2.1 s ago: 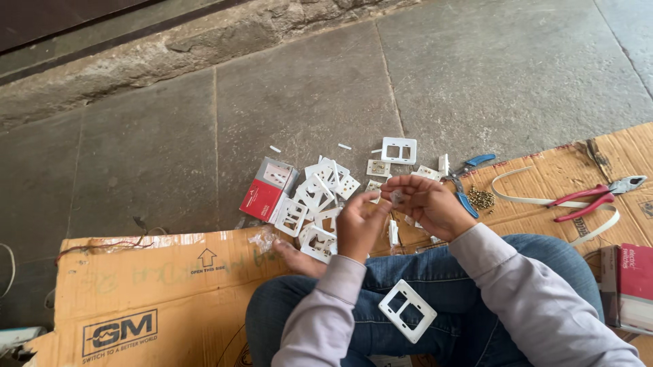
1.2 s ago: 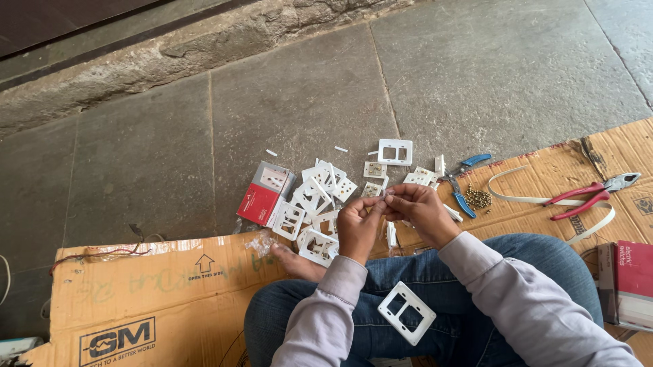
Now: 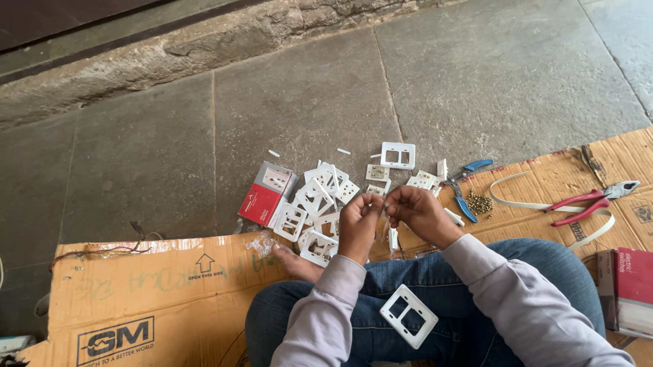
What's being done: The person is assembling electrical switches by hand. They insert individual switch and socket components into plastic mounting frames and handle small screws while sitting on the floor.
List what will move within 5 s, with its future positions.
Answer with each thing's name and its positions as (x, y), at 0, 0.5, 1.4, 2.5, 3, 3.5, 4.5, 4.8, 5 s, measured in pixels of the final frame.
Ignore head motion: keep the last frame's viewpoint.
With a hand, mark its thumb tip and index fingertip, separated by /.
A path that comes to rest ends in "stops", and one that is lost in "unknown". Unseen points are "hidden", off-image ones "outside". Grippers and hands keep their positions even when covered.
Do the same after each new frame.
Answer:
left hand: (382, 199)/(384, 202) (382, 204)/(382, 208) (369, 202)/(373, 207) (380, 209)/(381, 212) (349, 193)/(351, 203) (373, 197)/(380, 199) (390, 239)/(377, 218) (398, 261)/(390, 256) (406, 257)/(406, 255)
right hand: (388, 209)/(387, 209) (385, 209)/(380, 202) (395, 199)/(394, 200) (386, 211)/(383, 206) (398, 202)/(389, 206) (390, 198)/(380, 208) (426, 229)/(412, 211) (430, 221)/(442, 220) (434, 257)/(438, 255)

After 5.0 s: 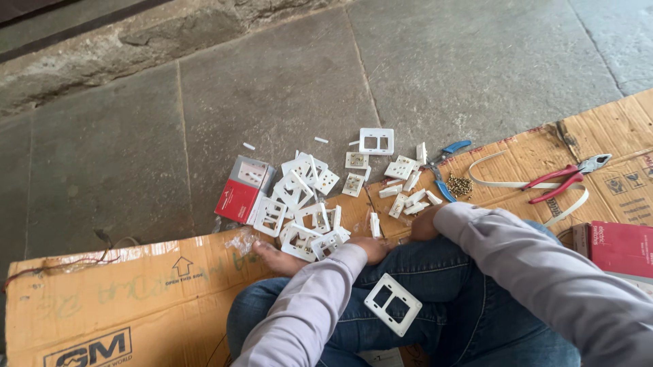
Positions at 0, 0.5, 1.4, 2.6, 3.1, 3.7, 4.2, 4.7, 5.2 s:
white two-slot mounting frame: (300, 242) (300, 242) (300, 242) (300, 242) (300, 242) (300, 242) (335, 258) (342, 259) (341, 259)
white socket module: hidden hidden hidden (347, 209) (363, 212) stops
narrow white switch module: (374, 225) (366, 204) (362, 206) (362, 206) hidden hidden hidden hidden hidden
left hand: (392, 247)/(392, 245) (371, 226)/(376, 222) (334, 235)/(332, 229) (337, 218)/(330, 214) (326, 211)/(315, 209) (347, 219)/(338, 207) (329, 241)/(316, 239) (338, 222)/(333, 225) (312, 226)/(317, 223)
right hand: (418, 245)/(423, 243) (391, 221)/(385, 229) (388, 206)/(391, 199) (364, 230)/(333, 219) (376, 210)/(369, 212) (356, 197)/(354, 211) (373, 177)/(369, 183) (354, 199)/(352, 215) (354, 261)/(346, 246)

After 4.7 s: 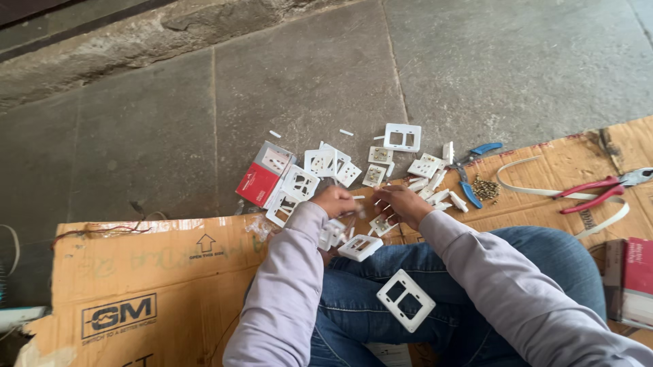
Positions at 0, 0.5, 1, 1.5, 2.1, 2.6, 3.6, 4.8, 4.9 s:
small clear plastic screw packet: hidden hidden hidden hidden (257, 228) (254, 226) (353, 187) (384, 187) (402, 195)
white two-slot mounting frame: (360, 247) (359, 247) (357, 205) (359, 220) (356, 230) stops
white two-slot mounting frame: hidden hidden (310, 212) (316, 212) (315, 195) stops
left hand: (359, 210)/(354, 213) (332, 212)/(338, 209) (306, 197)/(306, 188) (321, 214)/(299, 194) (263, 184)/(263, 186) (245, 219)/(246, 218) (368, 189)/(361, 187) (377, 186)/(375, 185) (373, 183)/(372, 179)
right hand: (376, 188)/(373, 204) (371, 250)/(365, 234) (364, 218)/(368, 207) (365, 235)/(364, 218) (380, 212)/(388, 197) (443, 146)/(441, 146) (441, 191)/(443, 191) (394, 183)/(387, 184) (398, 179)/(391, 181)

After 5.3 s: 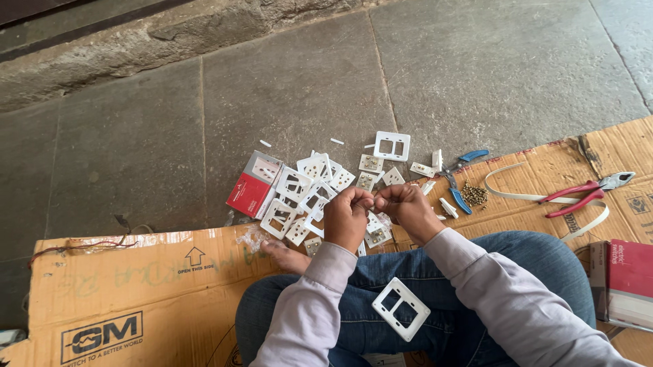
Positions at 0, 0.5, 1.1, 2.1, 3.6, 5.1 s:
left hand: (370, 199)/(370, 198) (374, 198)/(374, 197) (374, 206)/(375, 211) (371, 206)/(369, 207) (370, 193)/(373, 196) (380, 200)/(373, 196)
right hand: (377, 201)/(374, 204) (382, 199)/(381, 201) (383, 208)/(382, 210) (376, 211)/(372, 201) (385, 191)/(377, 193) (390, 198)/(383, 188)

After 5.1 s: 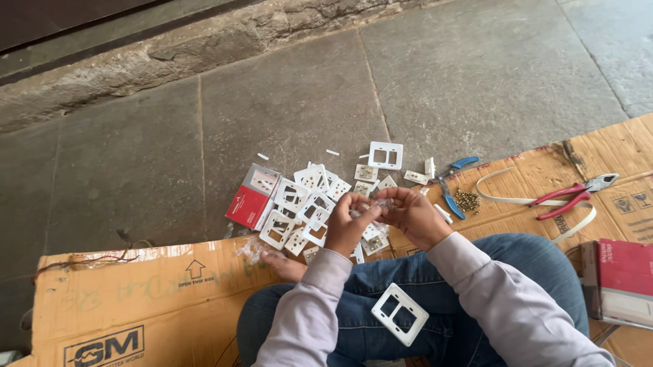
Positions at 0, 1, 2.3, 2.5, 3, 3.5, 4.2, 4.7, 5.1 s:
left hand: (373, 209)/(367, 204) (372, 216)/(370, 219) (369, 207)/(370, 214) (366, 211)/(365, 215) (372, 206)/(372, 211) (366, 207)/(364, 208) (370, 206)/(364, 206) (372, 211)/(372, 211) (373, 210)/(371, 208)
right hand: (384, 206)/(377, 197) (379, 215)/(378, 219) (375, 209)/(372, 210) (375, 208)/(373, 211) (380, 204)/(376, 205) (375, 206)/(373, 212) (375, 204)/(376, 205) (377, 205)/(380, 211) (379, 203)/(376, 207)

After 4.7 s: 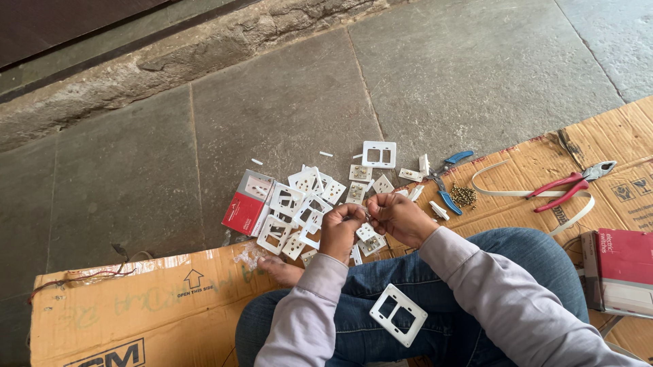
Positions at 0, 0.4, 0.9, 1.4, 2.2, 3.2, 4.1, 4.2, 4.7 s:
small clear plastic screw packet: (365, 213) (367, 211) (344, 203) (355, 210) (376, 205) (366, 213) (325, 199) (318, 205) (305, 211)
left hand: (366, 212)/(366, 212) (367, 211)/(364, 209) (343, 199)/(348, 206) (359, 207)/(358, 206) (376, 208)/(373, 208) (365, 206)/(362, 211) (323, 199)/(320, 190) (318, 205)/(317, 196) (302, 196)/(303, 208)
right hand: (370, 206)/(373, 212) (372, 203)/(369, 208) (469, 181)/(469, 182) (424, 172)/(403, 172) (377, 214)/(375, 201) (373, 216)/(368, 210) (483, 188)/(482, 184) (466, 177)/(472, 171) (399, 203)/(401, 207)

